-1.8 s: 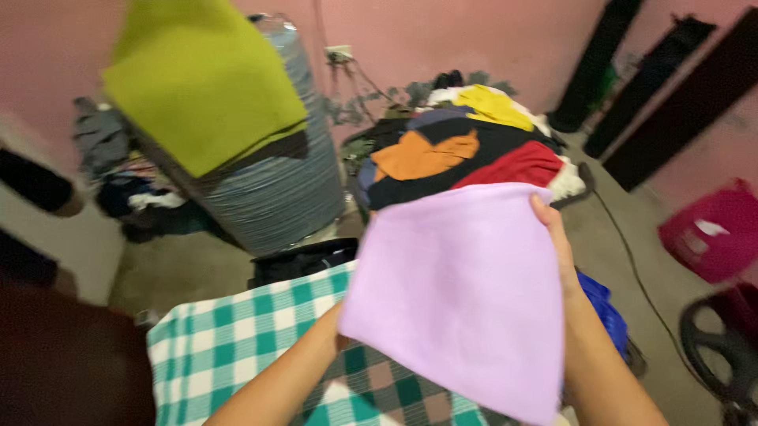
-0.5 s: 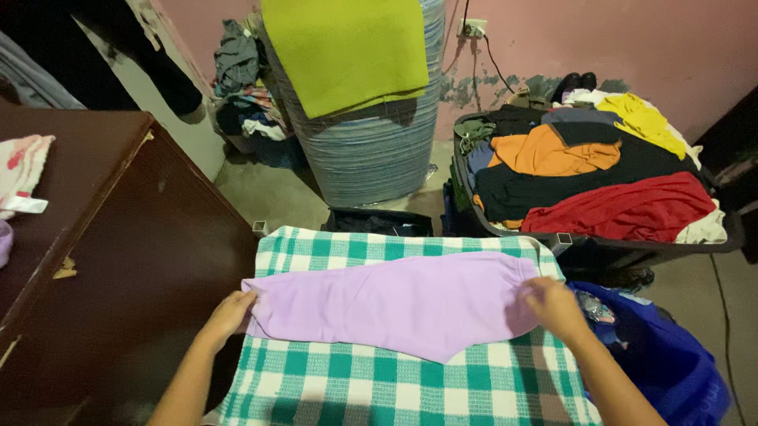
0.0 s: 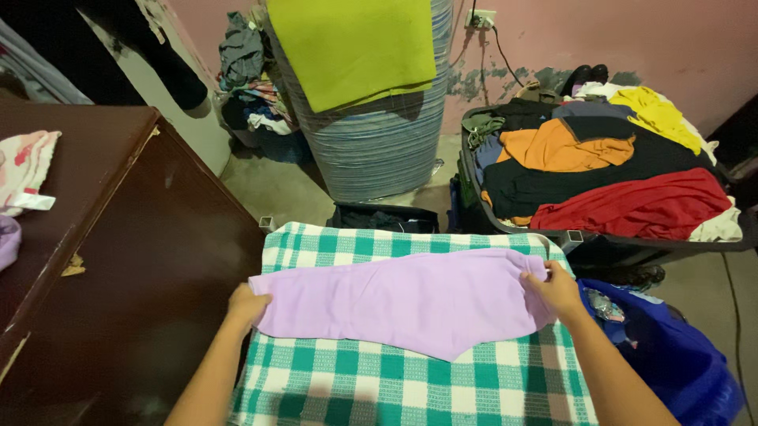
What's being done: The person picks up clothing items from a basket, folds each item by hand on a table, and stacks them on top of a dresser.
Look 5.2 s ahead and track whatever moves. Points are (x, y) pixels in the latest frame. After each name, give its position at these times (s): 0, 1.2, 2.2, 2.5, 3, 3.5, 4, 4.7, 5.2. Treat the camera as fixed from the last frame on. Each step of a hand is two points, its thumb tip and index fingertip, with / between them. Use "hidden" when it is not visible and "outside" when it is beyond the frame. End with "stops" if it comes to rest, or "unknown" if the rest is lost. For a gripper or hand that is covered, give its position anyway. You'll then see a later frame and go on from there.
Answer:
lilac sweatpants: (403, 301) (427, 303) (417, 308) (418, 307) (427, 306) (423, 320) (419, 315) (420, 315) (423, 320)
left hand: (273, 296)/(262, 291) (256, 267)/(260, 276) (281, 278)/(275, 280) (279, 278)/(276, 283) (288, 279)/(284, 283) (284, 287)/(269, 296) (282, 286)/(279, 281) (280, 287)/(280, 285) (284, 292)/(281, 289)
right hand: (525, 277)/(538, 270) (573, 267)/(571, 281) (555, 276)/(570, 293) (559, 275)/(573, 291) (574, 277)/(579, 275) (558, 288)/(572, 286) (560, 290)/(560, 293) (568, 284)/(568, 295) (559, 298)/(560, 301)

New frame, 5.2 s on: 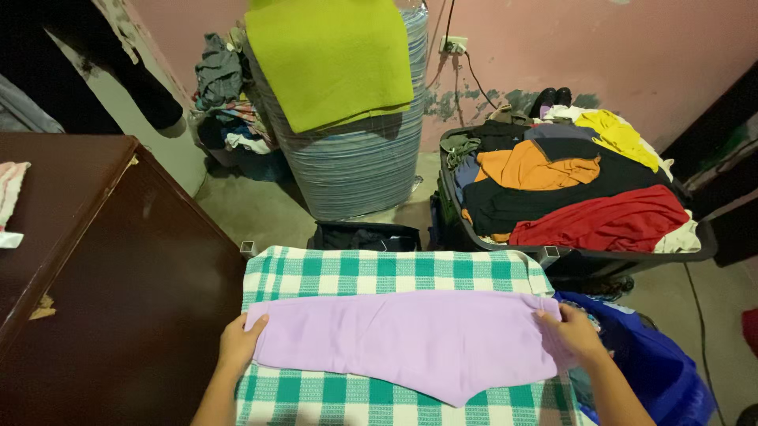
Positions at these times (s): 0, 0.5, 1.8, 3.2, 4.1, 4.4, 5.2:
lilac sweatpants: (407, 340) (409, 336) (408, 334) (416, 290) (406, 315) stops
left hand: (265, 318)/(262, 314) (260, 316)/(255, 326) (248, 319)/(254, 315) (246, 296)/(246, 285) (252, 328)/(252, 331) (253, 325)/(258, 327) (268, 309)/(250, 311)
right hand: (537, 312)/(538, 315) (538, 296)/(539, 299) (551, 314)/(551, 308) (574, 282)/(572, 265) (544, 322)/(551, 325) (551, 323)/(557, 324) (537, 310)/(556, 307)

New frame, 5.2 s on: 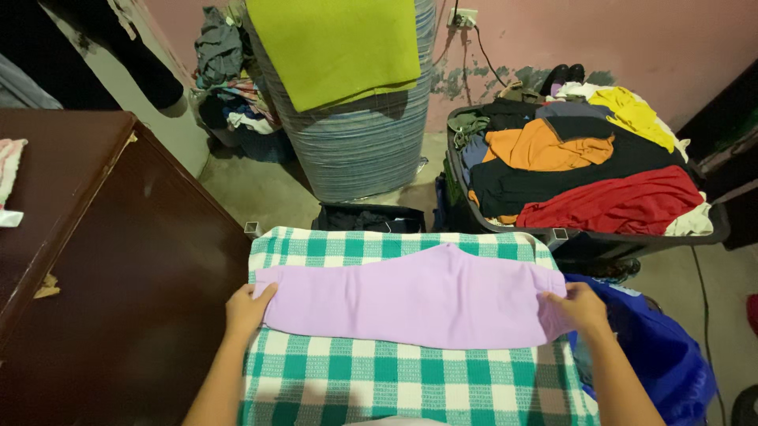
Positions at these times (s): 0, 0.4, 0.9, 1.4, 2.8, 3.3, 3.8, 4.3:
left hand: (273, 288)/(256, 290) (281, 295)/(276, 285) (267, 295)/(257, 294) (270, 291)/(259, 284) (384, 308)/(380, 279) (330, 293)/(309, 273) (338, 298)/(327, 267) (295, 304)/(288, 284)
right hand: (543, 295)/(563, 292) (561, 287)/(560, 298) (566, 281)/(572, 278) (466, 301)/(473, 272) (429, 297)/(427, 272) (461, 287)/(477, 262) (476, 293)/(483, 264) (447, 301)/(454, 273)

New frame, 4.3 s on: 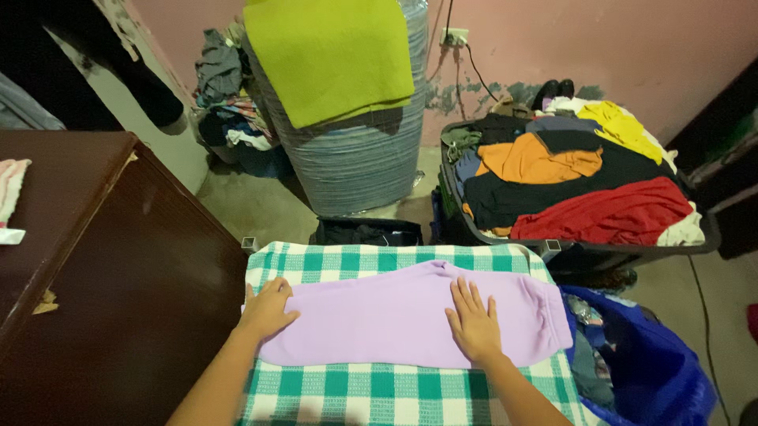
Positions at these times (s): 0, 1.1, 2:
left hand: (297, 316)/(290, 296) (262, 304)/(263, 307) (265, 303)/(265, 305)
right hand: (448, 313)/(455, 284) (472, 299)/(469, 280) (422, 285)/(418, 264)

